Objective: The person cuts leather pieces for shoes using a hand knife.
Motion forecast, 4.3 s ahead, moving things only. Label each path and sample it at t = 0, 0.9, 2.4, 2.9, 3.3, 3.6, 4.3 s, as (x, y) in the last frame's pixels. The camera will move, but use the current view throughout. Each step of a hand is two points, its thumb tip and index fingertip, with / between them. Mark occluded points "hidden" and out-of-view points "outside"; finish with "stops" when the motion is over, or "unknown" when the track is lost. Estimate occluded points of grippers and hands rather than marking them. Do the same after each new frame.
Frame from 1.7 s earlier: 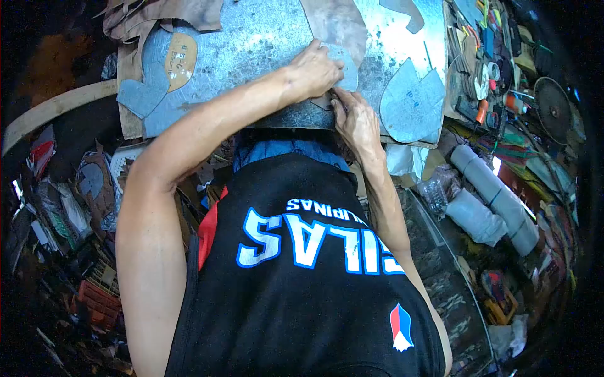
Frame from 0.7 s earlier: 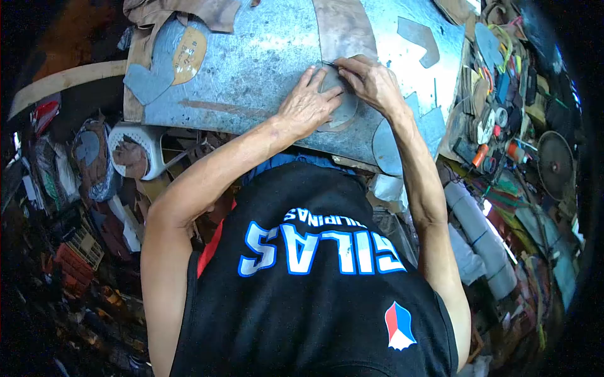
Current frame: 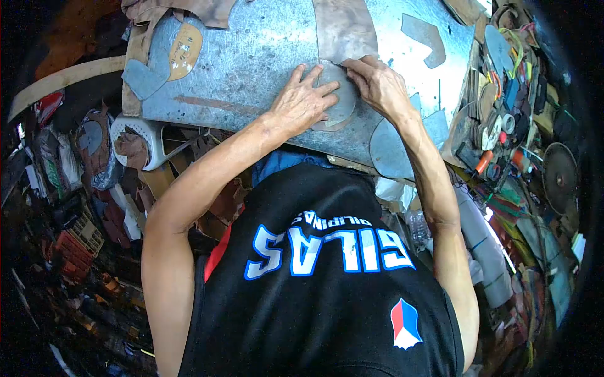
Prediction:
hand knife with brass collar: (345, 68) (360, 82) (355, 126) (343, 130) (325, 135) (305, 142) (329, 135)
left hand: (324, 115)/(335, 98) (325, 115)/(337, 98) (329, 113)/(349, 106) (329, 110)/(350, 106) (332, 111)/(349, 104) (329, 114)/(347, 104) (321, 102)/(351, 95)
right hand: (353, 73)/(347, 64) (367, 89)/(364, 81) (357, 128)/(360, 120) (344, 133)/(351, 128) (326, 136)/(332, 135) (306, 140)/(309, 142) (317, 145)/(334, 141)

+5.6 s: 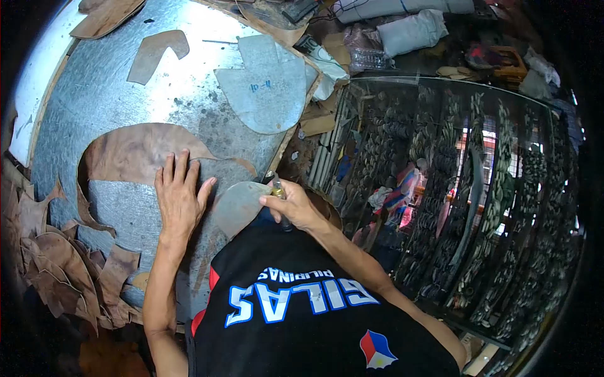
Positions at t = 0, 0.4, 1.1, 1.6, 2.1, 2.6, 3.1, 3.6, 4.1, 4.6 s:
hand knife with brass collar: (277, 190) (284, 186) (267, 197) (293, 156) (296, 6) (277, 25) (258, 46) (240, 67) (221, 90) (250, 100)
rounded gray pattern template: (238, 205) (244, 195) (232, 208) (248, 176) (237, 18) outside outside (199, 82) (185, 107) (214, 119)
long curved brown leather strip: (137, 153) (137, 153) (137, 153) (137, 153) (137, 153) (137, 153) (137, 153) (137, 153) (133, 145) (131, 142)
left hand: (209, 179)/(194, 162) (226, 198)/(225, 180) (221, 209)/(227, 198) (216, 195)/(219, 185) (196, 173)/(177, 160) (201, 170)/(178, 156) (202, 171)/(177, 161) (190, 186)/(164, 187) (172, 171)/(140, 160) (160, 162)/(138, 155)
right hand: (260, 198)/(262, 195) (265, 194)/(263, 182) (252, 202)/(254, 192) (275, 168)/(275, 159) (281, 12)/(276, 4) outside outside (228, 81)/(222, 75) (209, 104)/(204, 98) (239, 113)/(235, 111)

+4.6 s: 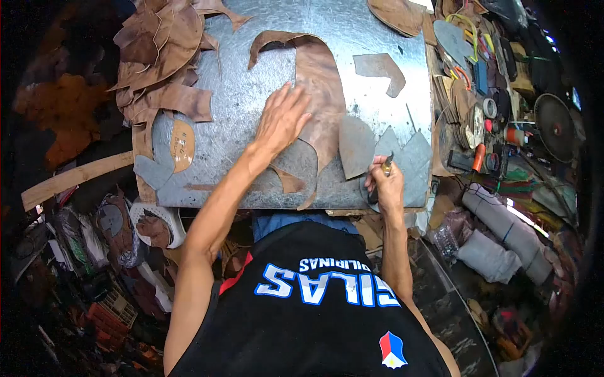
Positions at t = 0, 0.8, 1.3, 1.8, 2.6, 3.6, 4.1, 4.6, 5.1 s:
hand knife with brass collar: (386, 168) (390, 194) (364, 151) (356, 121) (328, 169) (331, 173) (331, 172) (332, 173) (346, 174)
rounded gray pattern template: (356, 146) (366, 189) (334, 135) (314, 115) (304, 143) (301, 146) (301, 146) (299, 147) (303, 150)
long curved brown leather strip: (319, 83) (318, 75) (318, 75) (318, 75) (314, 95) stops
left hand: (307, 116)/(306, 93) (362, 172)/(357, 162) (318, 144)/(315, 135) (297, 140)/(287, 117) (286, 150)/(281, 119) (289, 164)/(285, 132) (290, 164)/(285, 135) (289, 164)/(288, 147) (290, 163)/(291, 155)
right hand: (373, 164)/(372, 160) (383, 189)/(382, 182) (347, 151)/(349, 138) (351, 123)/(357, 105) (317, 174)/(326, 145) (320, 178)/(322, 151) (322, 176)/(323, 151) (321, 176)/(322, 150) (338, 180)/(344, 166)

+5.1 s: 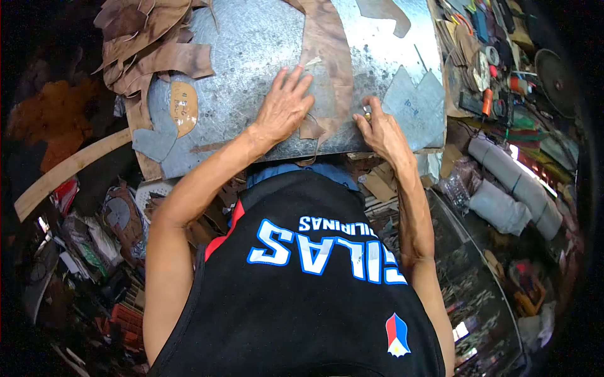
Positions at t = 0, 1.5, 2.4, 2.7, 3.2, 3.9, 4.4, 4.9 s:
hand knife with brass collar: (367, 112) hidden (313, 120) (313, 121) (334, 122) (355, 119) (365, 125) (330, 155)
left hand: (306, 105)/(306, 97) (352, 116)/(331, 100) (321, 102)/(316, 95) (317, 96)/(325, 85) (315, 98)/(325, 89) (316, 103)/(324, 98) (316, 99)/(325, 96) (315, 97)/(327, 97)
right hand: (360, 118)/(363, 104) (298, 111)/(301, 98) (317, 125)/(316, 113) (319, 127)/(315, 116) (342, 126)/(334, 119) (370, 121)/(357, 114) (366, 132)/(359, 117) (334, 163)/(335, 152)

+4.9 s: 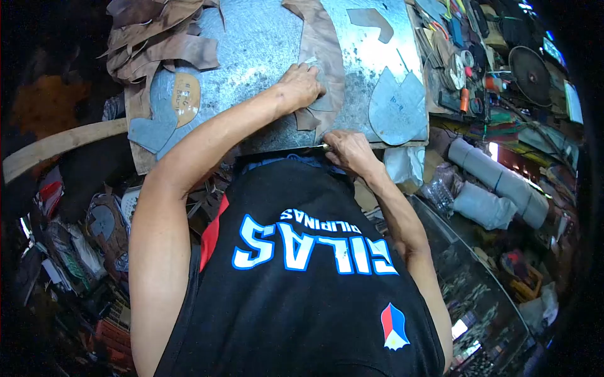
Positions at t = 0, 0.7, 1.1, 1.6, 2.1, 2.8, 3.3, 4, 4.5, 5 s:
hand knife with brass collar: (326, 146) (319, 150) (386, 180) (325, 62) (304, 60) (308, 57) (323, 50) (330, 66) (324, 64) (341, 118)
thin tapered leather offcut: (324, 123) (326, 120) (369, 170) hidden hidden hidden hidden hidden hidden hidden
left hand: (312, 91)/(322, 93) (316, 84)/(321, 90) (318, 98)/(319, 93) (319, 98)/(317, 93) (318, 97)/(316, 88) (316, 99)/(316, 89) (316, 100)/(317, 87) (317, 104)/(316, 74) stops
right hand: (330, 154)/(330, 143) (330, 148)/(321, 140) (384, 183)/(383, 169) (339, 66)/(326, 57) (308, 58)/(300, 57) (314, 54)/(306, 54) (330, 48)/(322, 47) (331, 70)/(328, 58) (330, 70)/(326, 61) (341, 119)/(341, 111)

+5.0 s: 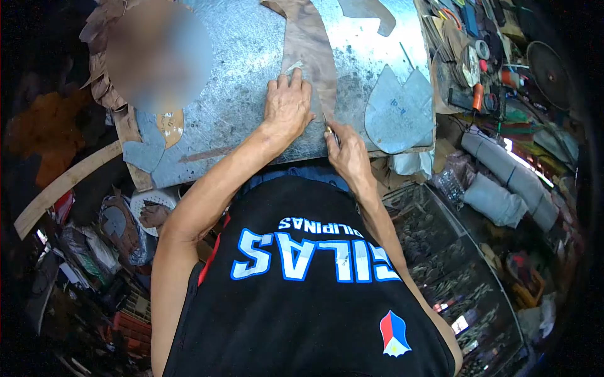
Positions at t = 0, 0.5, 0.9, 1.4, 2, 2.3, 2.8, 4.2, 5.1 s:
hand knife with brass collar: (330, 132) (330, 146) (324, 131) (346, 130) (382, 126) (456, 101) hidden hidden (428, 87)
rounded gray pattern template: (299, 90) (299, 92) hidden hidden hidden hidden hidden hidden (277, 123)
rounded brown leather piece: hidden hidden (306, 108) (335, 109) (351, 110) (427, 94) (451, 31) (448, 29) (401, 69)
left hand: (309, 115)/(304, 85) (311, 117)/(320, 86) (287, 130)/(285, 100) (312, 104)/(314, 92) (320, 83)/(311, 69) (321, 90)/(313, 67) (319, 93)/(314, 66) (324, 94)/(315, 68) (385, 126)/(392, 79)
right hand: (330, 133)/(331, 123) (329, 150)/(333, 137) (324, 139)/(327, 126) (325, 121)/(341, 109) (376, 121)/(378, 125) (448, 97)/(448, 93) (462, 46)/(456, 37) (445, 30)/(452, 33) (421, 82)/(418, 84)

